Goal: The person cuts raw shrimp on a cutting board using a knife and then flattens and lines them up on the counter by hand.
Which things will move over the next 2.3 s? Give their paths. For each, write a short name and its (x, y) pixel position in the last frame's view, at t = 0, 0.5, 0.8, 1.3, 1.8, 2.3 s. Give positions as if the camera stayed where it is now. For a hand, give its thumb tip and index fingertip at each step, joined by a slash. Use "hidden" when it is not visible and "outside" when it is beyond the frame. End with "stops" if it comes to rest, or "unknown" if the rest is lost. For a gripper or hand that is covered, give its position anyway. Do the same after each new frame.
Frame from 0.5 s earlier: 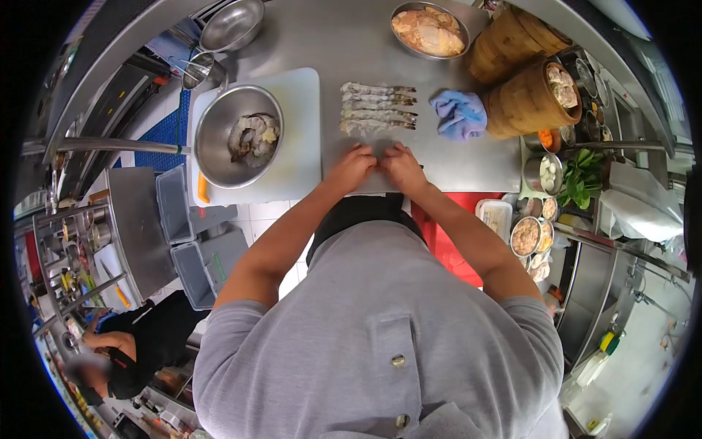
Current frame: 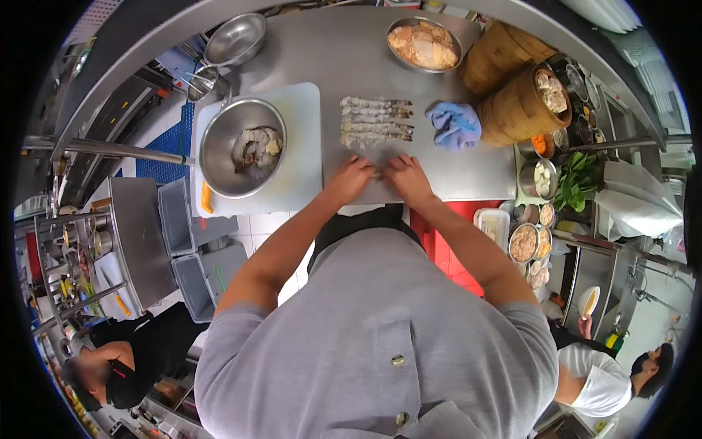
raw peeled shrimp: (380, 172) (373, 143) stops
raw peeled shrimp: hidden hidden hidden (265, 142) (353, 139) (377, 175)
left hand: (367, 179)/(370, 177) (350, 147)/(351, 140) (324, 145)/(321, 133) (269, 148)/(272, 133) (341, 149)/(341, 134) (370, 183)/(371, 171)
right hand: (392, 180)/(387, 177) (393, 147)/(391, 143) (400, 151)/(400, 139) (356, 149)/(354, 139) (360, 149)/(360, 135) (387, 181)/(385, 168)

